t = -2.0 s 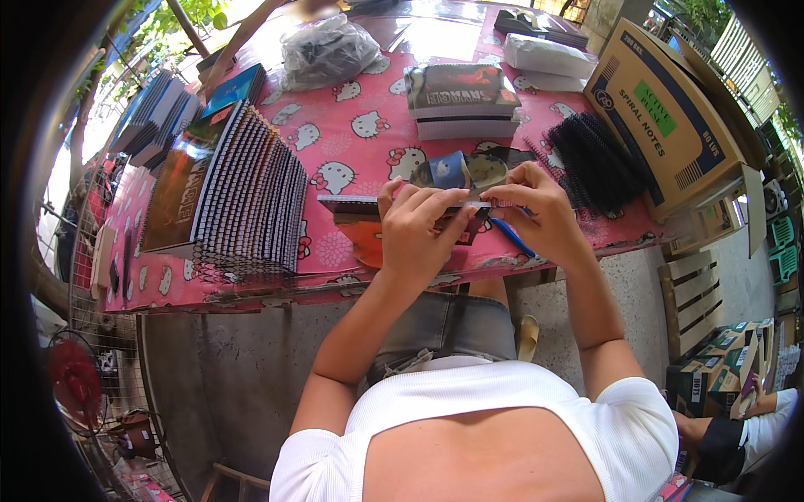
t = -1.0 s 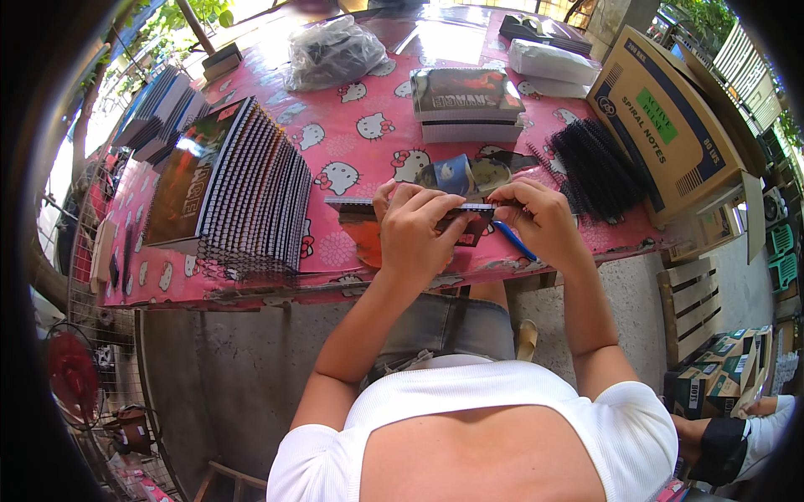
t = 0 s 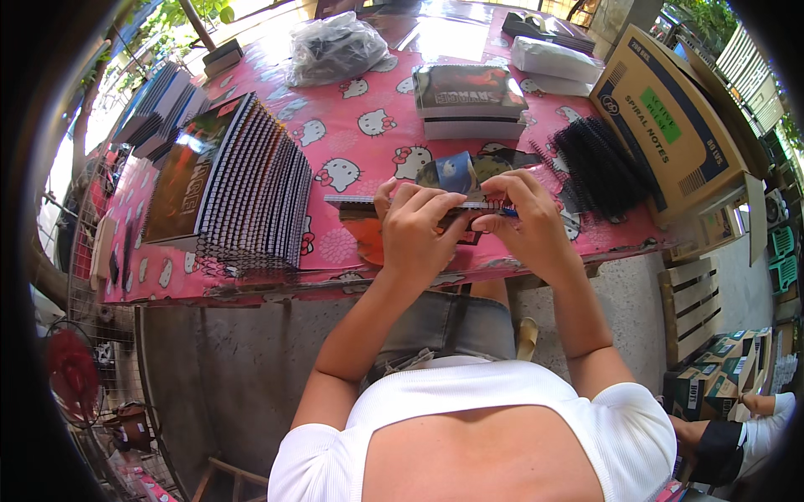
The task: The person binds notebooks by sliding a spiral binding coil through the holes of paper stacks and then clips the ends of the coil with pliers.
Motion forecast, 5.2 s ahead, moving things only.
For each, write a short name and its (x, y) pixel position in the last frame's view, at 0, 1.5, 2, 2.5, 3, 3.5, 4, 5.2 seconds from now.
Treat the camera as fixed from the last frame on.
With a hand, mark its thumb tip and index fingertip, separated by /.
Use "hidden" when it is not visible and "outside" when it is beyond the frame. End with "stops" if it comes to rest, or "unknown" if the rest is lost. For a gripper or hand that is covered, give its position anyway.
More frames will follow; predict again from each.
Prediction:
dark-covered notebook: (402, 217) (413, 213) (423, 214) (417, 211) (418, 200) (429, 205) (439, 198) (422, 196)
blue and beige slipper: (465, 171) (496, 168) (445, 155) (447, 129) (381, 152) hidden hidden hidden
black spiral coil: (487, 205) (477, 204) (458, 193) (438, 192) (428, 181) (414, 186) (440, 176) (420, 176)
left hand: (466, 213)/(461, 198) (467, 215)/(440, 182) (403, 209)/(379, 190) (368, 198)/(345, 179) (351, 196)/(340, 175) (383, 192)/(374, 189) (382, 192)/(375, 189) (375, 194)/(366, 180)
right hand: (482, 209)/(492, 192) (496, 196)/(484, 163) (462, 178)/(445, 148) (430, 182)/(408, 153) (410, 179)/(391, 160) (372, 167)/(408, 76) (364, 190)/(394, 105) (391, 172)/(397, 162)

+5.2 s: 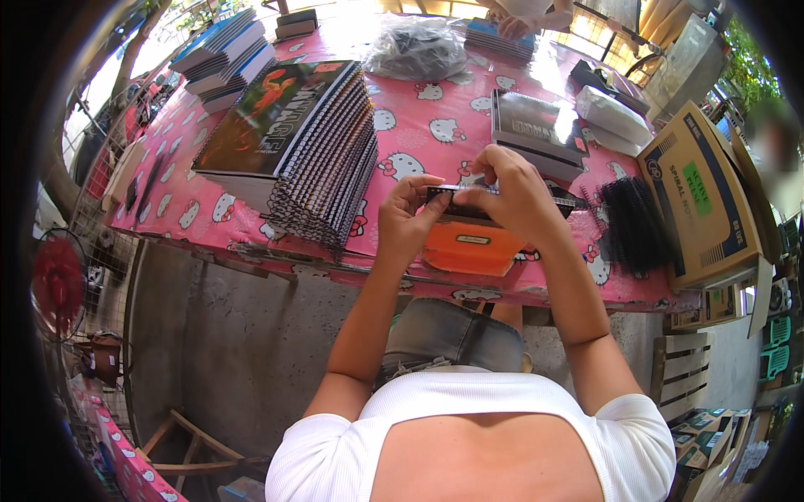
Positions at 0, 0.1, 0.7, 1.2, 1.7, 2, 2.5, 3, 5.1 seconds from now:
dark-covered notebook: (492, 211) (491, 210) (487, 213) (471, 213) (500, 214) (491, 162) (469, 207) (465, 204) (283, 107)
dark-covered notebook: (538, 122) (538, 122) (538, 122) (538, 122) (538, 122) (538, 122) (538, 122) (538, 122) (477, 217)
blue-handled pliers: (559, 260) (559, 260) (559, 260) (559, 260) (559, 260) (552, 255) (539, 285) (543, 272) (598, 262)
black spiral coil: (496, 192) (497, 192) (493, 198) (477, 198) (502, 199) (513, 129) (527, 226) (522, 221) (320, 114)
left hand: (447, 197)/(441, 181) (448, 198)/(440, 181) (445, 203)/(439, 183) (433, 202)/(427, 181) (436, 197)/(432, 182) (469, 128)/(441, 110) (505, 261)/(496, 256) (496, 252)/(499, 245) (457, 226)/(416, 184)
right hand: (472, 180)/(477, 173) (471, 187)/(475, 176) (483, 211)/(491, 181) (448, 223)/(461, 191) (573, 223)/(593, 202) (555, 265)/(575, 244) (530, 300)/(545, 268) (536, 279)/(538, 261) (506, 260)/(519, 220)

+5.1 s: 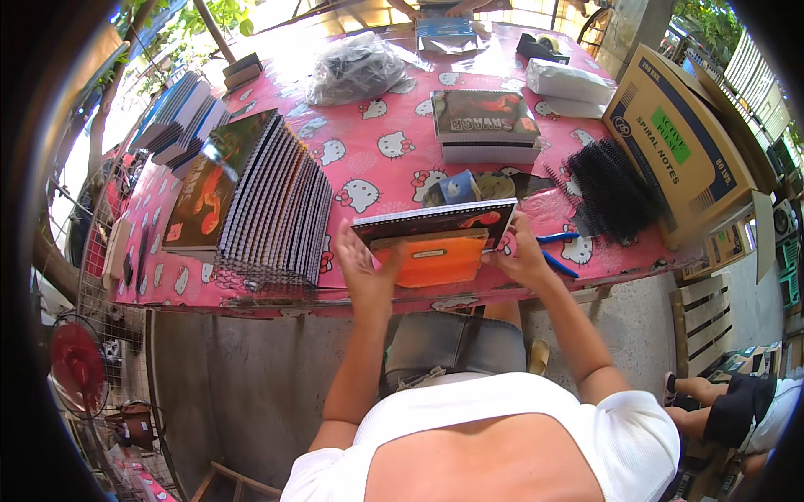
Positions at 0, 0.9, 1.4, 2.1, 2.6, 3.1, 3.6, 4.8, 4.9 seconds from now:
blue and beige slipper: (467, 188) (467, 188) (467, 188) (467, 188) (467, 188) (464, 185) (526, 175) (403, 170) (403, 176)
black spiral coil: hidden (507, 212) (505, 214) (507, 215) (500, 216) (520, 216) (511, 217) (447, 203) (446, 206)
left hand: (409, 244)/(362, 212) (485, 216)/(478, 197) (487, 217)/(482, 209) (477, 224)/(464, 213) (479, 223)/(472, 212) (478, 223)/(455, 207) (470, 221)/(445, 214) (377, 212)/(354, 195) (375, 217)/(355, 199)
right hand: (477, 262)/(481, 218) (516, 216)/(511, 195) (505, 217)/(502, 207) (509, 222)/(508, 200) (496, 225)/(498, 209) (490, 199)/(485, 175) (514, 200)/(505, 169) (434, 186)/(410, 160) (432, 197)/(406, 175)

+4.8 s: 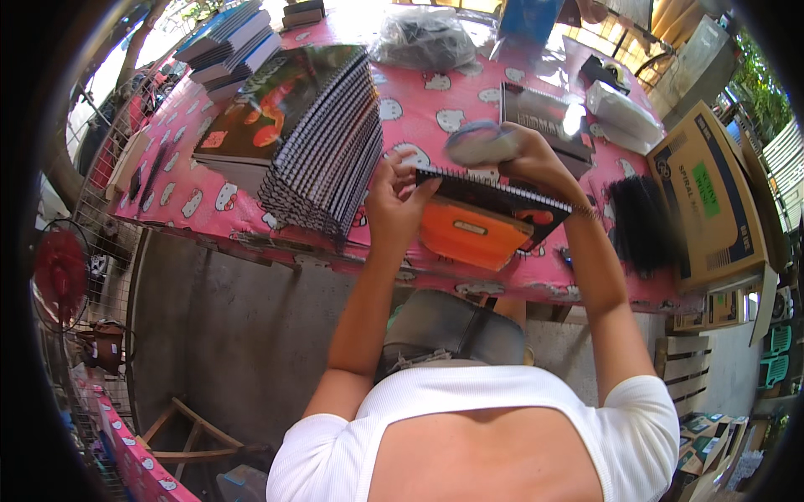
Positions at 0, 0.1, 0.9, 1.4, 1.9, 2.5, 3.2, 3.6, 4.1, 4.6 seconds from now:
dark-covered notebook: (492, 206) (492, 205) (456, 198) (445, 193) (447, 190) (444, 187) (449, 188) (459, 199) (459, 200) (357, 55)
blue and beige slipper: (481, 144) (485, 149) hidden hidden hidden hidden hidden hidden hidden (513, 173)
blue-handled pliers: (565, 257) (565, 257) (565, 257) (565, 257) (565, 257) (565, 257) (565, 257) (577, 258) (562, 283) (583, 247)
black spiral coil: (502, 190) (504, 192) (506, 227) (480, 219) (478, 209) (464, 222) (468, 220) (508, 222) (508, 219) (249, 2)
left hand: (437, 178)/(417, 155) (433, 183)/(417, 159) (498, 276)/(490, 260) (471, 236)/(475, 216) (464, 227)/(458, 201) (467, 233)/(469, 214) (466, 231)/(471, 209) (487, 259)/(498, 234) (494, 260)/(507, 245) (217, 38)/(191, 66)
right hand: (495, 170)/(478, 139) (493, 179)/(473, 151) (530, 242)/(528, 220) (487, 241)/(512, 124) (497, 212)/(495, 197) (480, 255)/(467, 216) (491, 227)/(486, 206) (565, 261)/(581, 227) (523, 296)/(537, 268) (570, 244)/(580, 233)

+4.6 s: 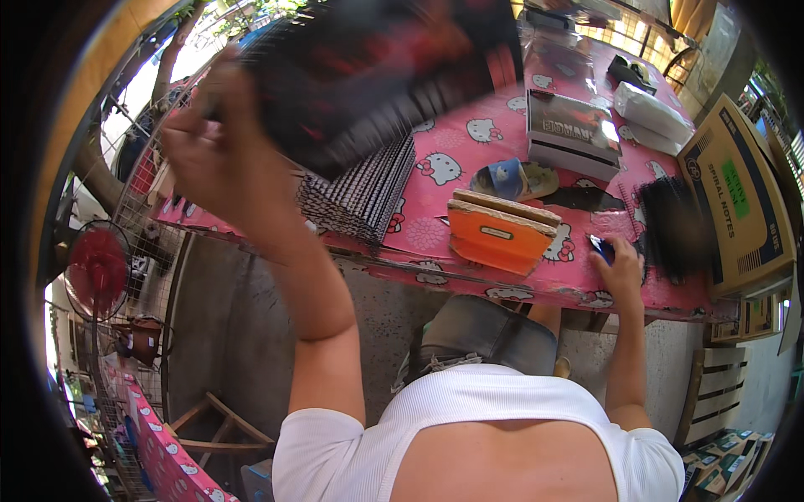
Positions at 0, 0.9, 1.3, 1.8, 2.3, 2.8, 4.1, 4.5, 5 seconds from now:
dark-covered notebook: (377, 75) (305, 120) stops
dark-covered notebook: (572, 123) (569, 124) (557, 140) (520, 205) (526, 202) (530, 203) (517, 209) (521, 206) (514, 208)
blue and beige slipper: (515, 181) (515, 181) (515, 181) (515, 181) (515, 181) (515, 181) (515, 181) (522, 164) (583, 194)
blue-handled pliers: (603, 248) (625, 245) stops
black spiral coil: (270, 35) (337, 125) stops
black spiral coil: hidden hidden hidden hidden (594, 221) (564, 261) (583, 232) stops
left hand: (245, 72)/(226, 95) (215, 155)/(212, 146) (476, 148)/(470, 121) (543, 219)/(557, 181) (563, 215)/(559, 204) (566, 219)/(559, 206) (548, 232)/(537, 213) stops
right hand: (598, 248)/(609, 237) (604, 139)/(613, 145) (593, 188)/(600, 181) (553, 247)/(550, 230) (591, 233)/(592, 210) (586, 225)/(585, 217) (612, 215)/(631, 211) (532, 193)/(535, 169) (589, 206)/(584, 186)

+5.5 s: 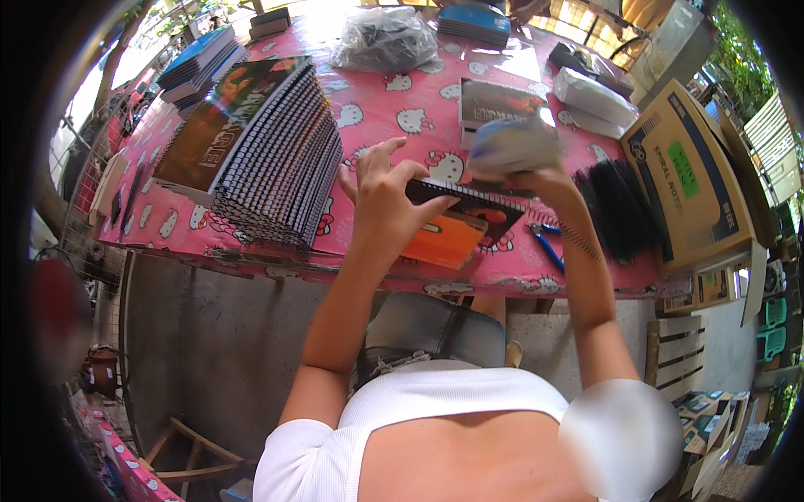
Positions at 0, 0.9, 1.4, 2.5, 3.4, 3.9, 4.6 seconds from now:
dark-covered notebook: (450, 206) (448, 199) (379, 172) (404, 199) (226, 127) (226, 110) (226, 110)
dark-covered notebook: (505, 102) (505, 102) (505, 102) (505, 102) (505, 102) (505, 102) (481, 141)
blue and beige slipper: (513, 148) (429, 162) (476, 175) stops
blue-handled pliers: (546, 241) (547, 241) (547, 241) (494, 270) (559, 234) stops
black spiral coil: (505, 201) (456, 186) (454, 180) (458, 207) (273, 140) (260, 112) (260, 112)
left hand: (445, 198)/(420, 174) (386, 179)/(377, 162) (435, 265)/(457, 255) (445, 253)/(441, 246) (131, 175)/(162, 157) (101, 350)/(80, 307) (403, 141)/(393, 125)
right hand: (500, 180)/(494, 151) (467, 186)/(462, 146) (544, 248)/(561, 226) (497, 278)/(497, 266) (295, 66)/(299, 49) (526, 71)/(546, 69) (517, 207)/(527, 192)

